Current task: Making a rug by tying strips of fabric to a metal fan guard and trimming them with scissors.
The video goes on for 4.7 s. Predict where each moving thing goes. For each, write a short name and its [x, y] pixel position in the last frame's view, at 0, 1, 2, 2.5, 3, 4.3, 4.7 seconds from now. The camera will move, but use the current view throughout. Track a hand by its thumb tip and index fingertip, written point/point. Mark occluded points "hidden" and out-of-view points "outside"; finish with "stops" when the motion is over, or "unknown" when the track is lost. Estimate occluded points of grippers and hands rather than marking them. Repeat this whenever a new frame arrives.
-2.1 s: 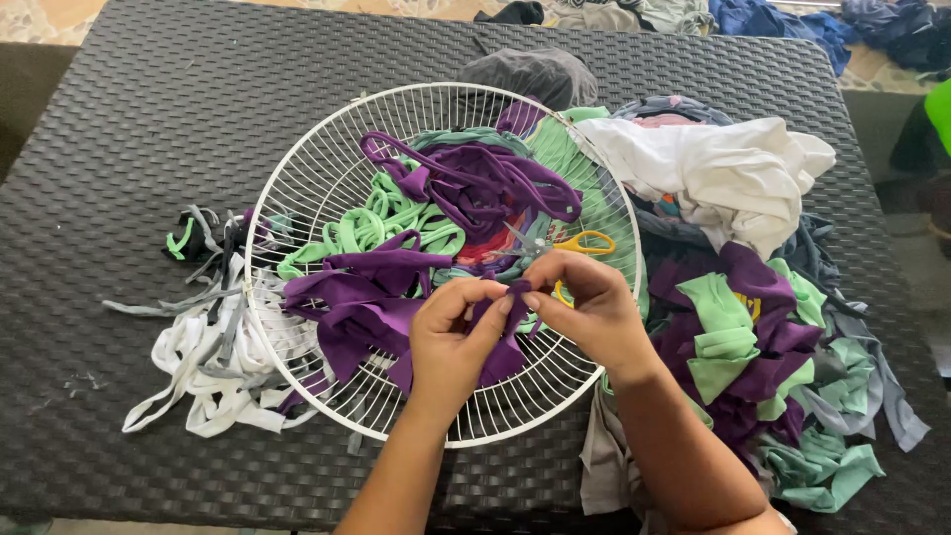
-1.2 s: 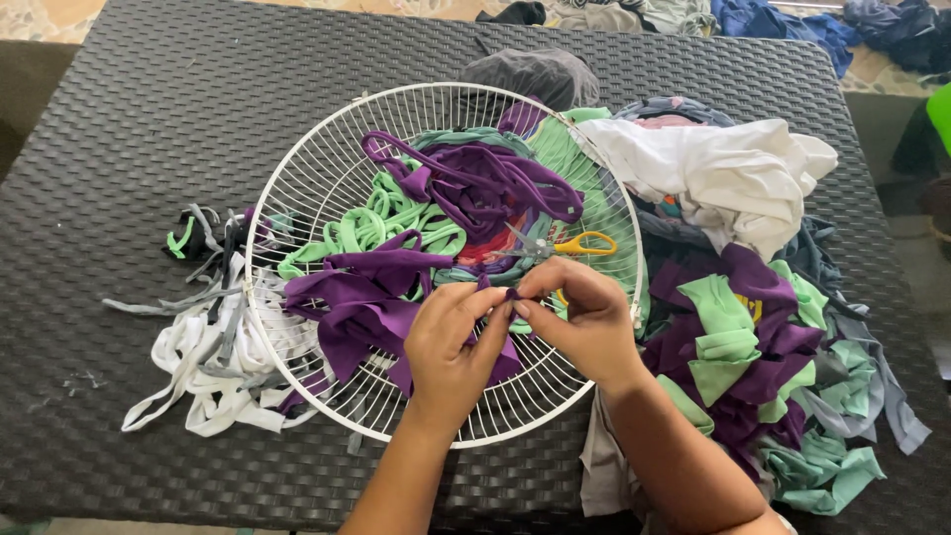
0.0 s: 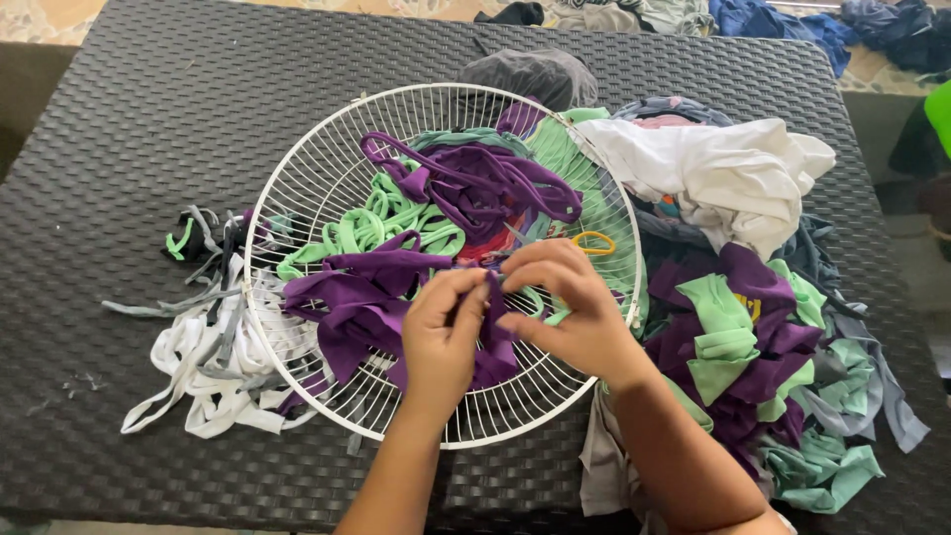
yellow-handled scissors: [574, 244] [547, 257] [486, 292] [485, 293] [486, 297] [551, 263] [551, 263]
purple fabric strip: [492, 312] [485, 315] [460, 327] [460, 327] [458, 328] [491, 321] [496, 321]
left hand: [484, 289]/[485, 277] [473, 287]/[472, 276] [439, 274]/[435, 267] [438, 278]/[439, 275] [440, 280]/[442, 277] [485, 302]/[481, 299] [505, 337]/[515, 311]
right hand: [502, 322]/[512, 289] [568, 296]/[568, 280] [516, 344]/[497, 271] [508, 342]/[493, 279] [511, 338]/[498, 280] [508, 360]/[503, 336] [515, 353]/[514, 330]

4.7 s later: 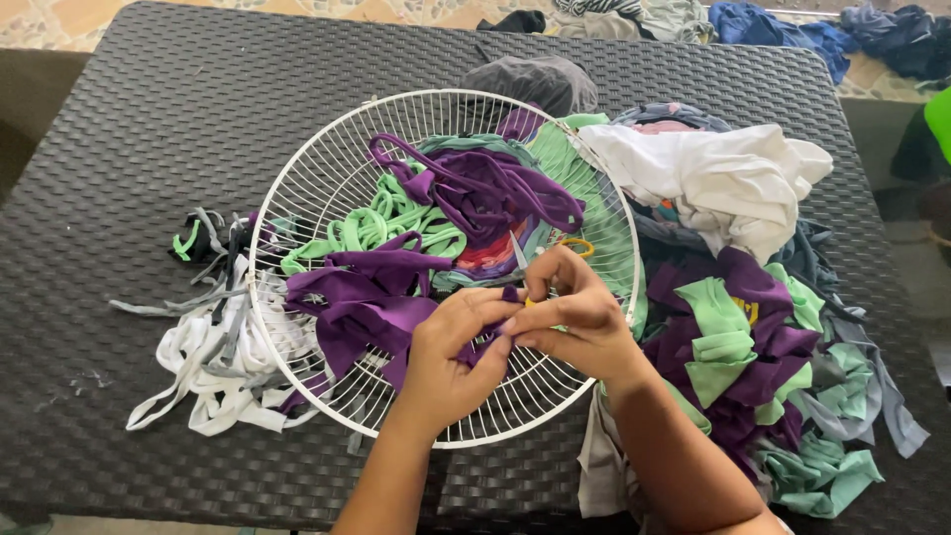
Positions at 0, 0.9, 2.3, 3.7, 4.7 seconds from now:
purple fabric strip: [496, 320] [529, 306] [514, 306] [511, 303] [505, 317]
left hand: [506, 335]/[515, 310] [530, 329]/[528, 304] [504, 314]/[505, 299] [503, 298]/[496, 287] [497, 302]/[491, 293]
right hand: [515, 351]/[514, 328] [538, 305]/[549, 293] [548, 291]/[532, 290] [529, 288]/[522, 284] [511, 310]/[518, 295]

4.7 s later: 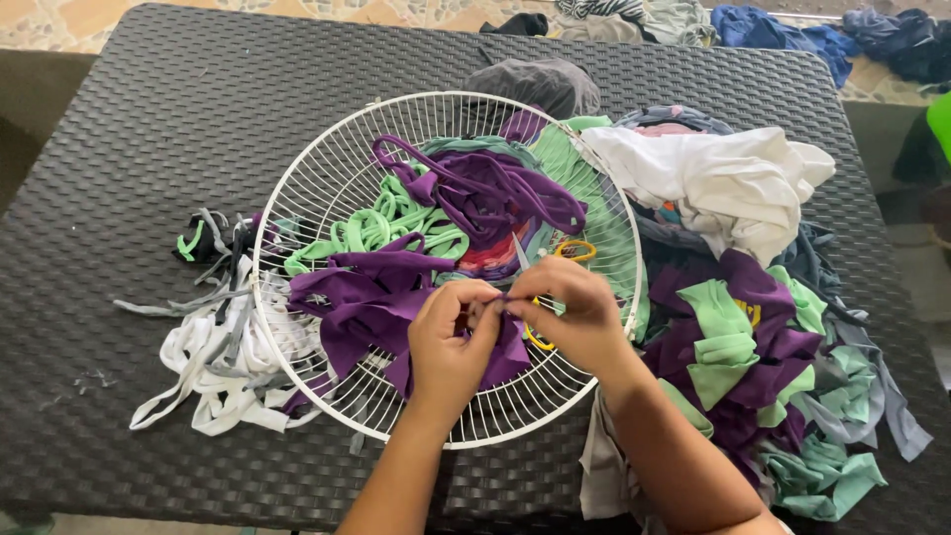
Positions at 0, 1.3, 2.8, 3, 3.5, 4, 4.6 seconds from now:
purple fabric strip: [505, 318] [507, 338] [531, 286] [516, 270] [543, 272] [520, 273] [528, 227]
left hand: [497, 303]/[491, 294] [499, 337]/[497, 327] [514, 305]/[510, 289] [498, 323]/[503, 309] [451, 312]/[430, 323] [517, 265]/[523, 254] [339, 231]/[343, 247]
right hand: [511, 311]/[518, 296] [519, 331]/[512, 320] [576, 250]/[565, 240] [629, 212]/[615, 210] [698, 198]/[693, 212] [549, 302]/[538, 287] [714, 194]/[694, 198]

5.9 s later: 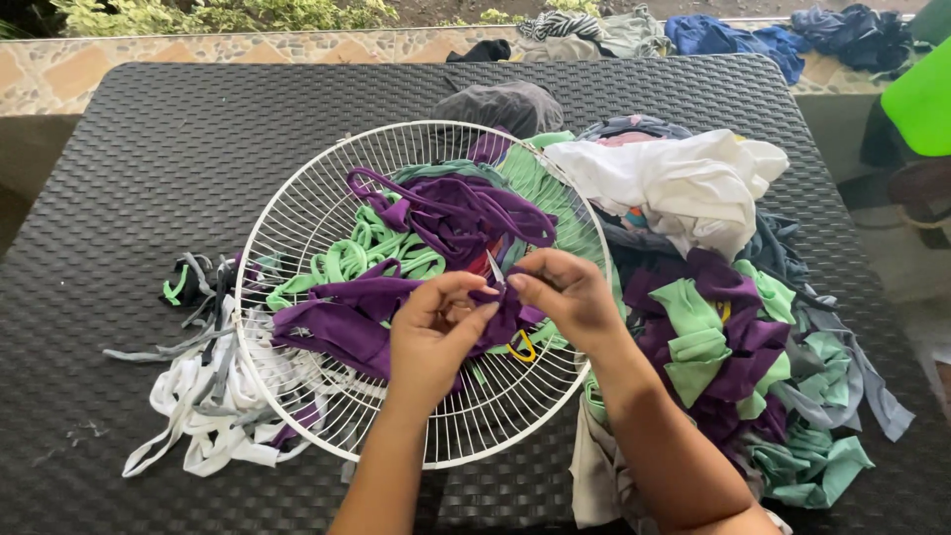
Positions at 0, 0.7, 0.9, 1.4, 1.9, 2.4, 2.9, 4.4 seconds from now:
purple fabric strip: [502, 312] [509, 301] [508, 300] [496, 301] [495, 311] [494, 311] [491, 299] [499, 336]
left hand: [488, 312]/[481, 285] [511, 324]/[498, 296] [505, 317]/[503, 300] [495, 317]/[483, 305] [489, 316]/[481, 305] [487, 311]/[480, 301] [490, 311]/[480, 300] [493, 318]/[486, 310]
right hand: [516, 284]/[516, 279] [514, 286]/[508, 278] [512, 286]/[505, 280] [518, 286]/[507, 282] [511, 300]/[503, 303] [517, 294]/[505, 291] [508, 290]/[500, 290] [507, 323]/[513, 315]

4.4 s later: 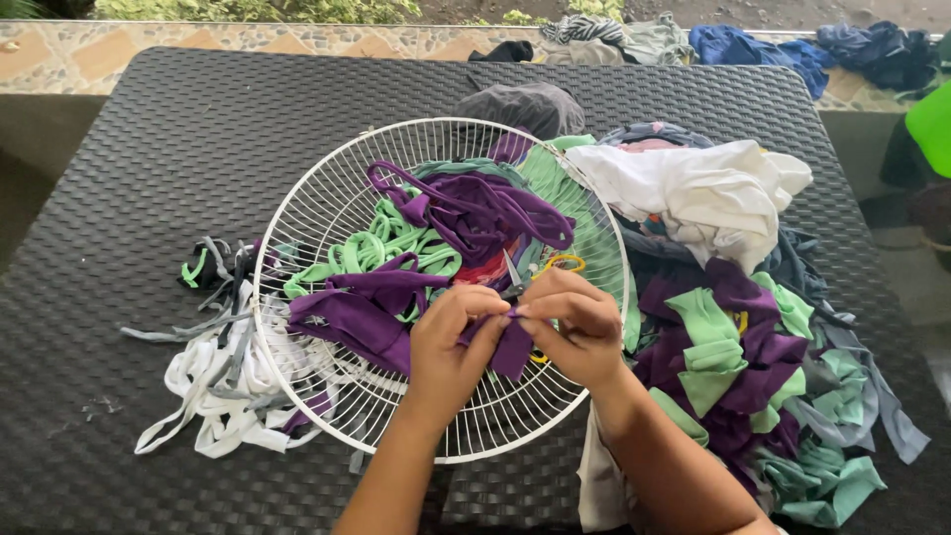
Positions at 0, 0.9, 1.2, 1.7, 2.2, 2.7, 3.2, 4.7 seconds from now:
purple fabric strip: [511, 333] [495, 337] [501, 328] [512, 321] [531, 323] [543, 313] [546, 327] [558, 299]
left hand: [505, 315]/[498, 306] [482, 332]/[488, 321] [485, 332]/[487, 321] [502, 341]/[502, 326] [511, 347]/[511, 332] [522, 348]/[517, 334] [538, 330]/[533, 314] [544, 307]/[534, 326]
right hand: [520, 320]/[526, 312] [503, 324]/[497, 313] [519, 309]/[513, 308] [524, 313]/[523, 312] [530, 337]/[522, 323] [605, 239]/[589, 240] [536, 294]/[537, 295] [577, 273]/[575, 267]

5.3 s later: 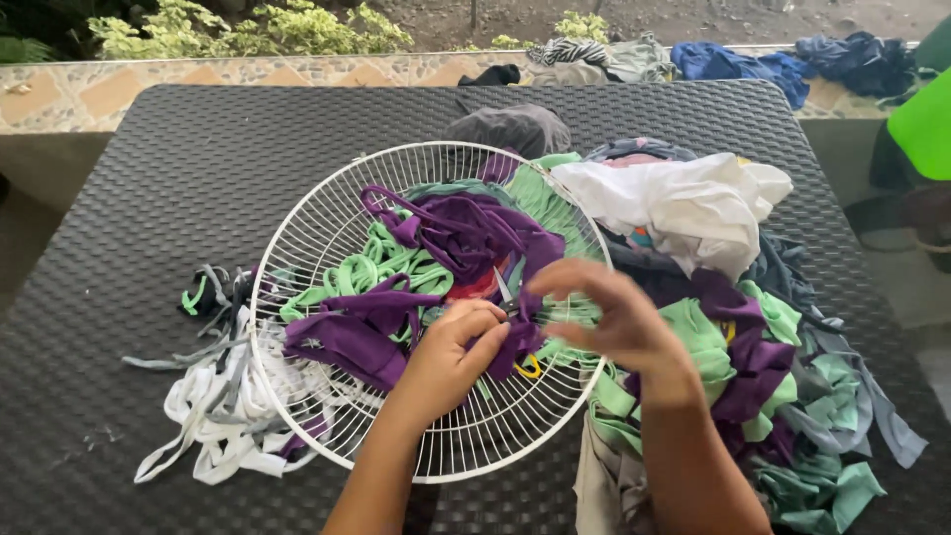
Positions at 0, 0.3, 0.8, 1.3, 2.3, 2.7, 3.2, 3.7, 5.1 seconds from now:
purple fabric strip: [523, 324] [526, 326] [515, 311] [521, 301] [500, 302] [489, 313] [491, 313] [492, 315] [487, 340]
left hand: [502, 333]/[497, 334] [507, 326]/[516, 318] [443, 341]/[439, 344] [495, 304]/[485, 318] [505, 324]/[490, 313] [476, 313]/[477, 311] [478, 312]/[479, 316] [478, 300]/[483, 300] [490, 349]/[480, 342]
right hand: [544, 335]/[538, 292] [550, 320]/[539, 301] [655, 273]/[661, 263] [552, 285]/[549, 285] [510, 322]/[516, 302] [499, 325]/[509, 317] [490, 334]/[502, 320] [496, 324]/[512, 317] [499, 370]/[502, 356]

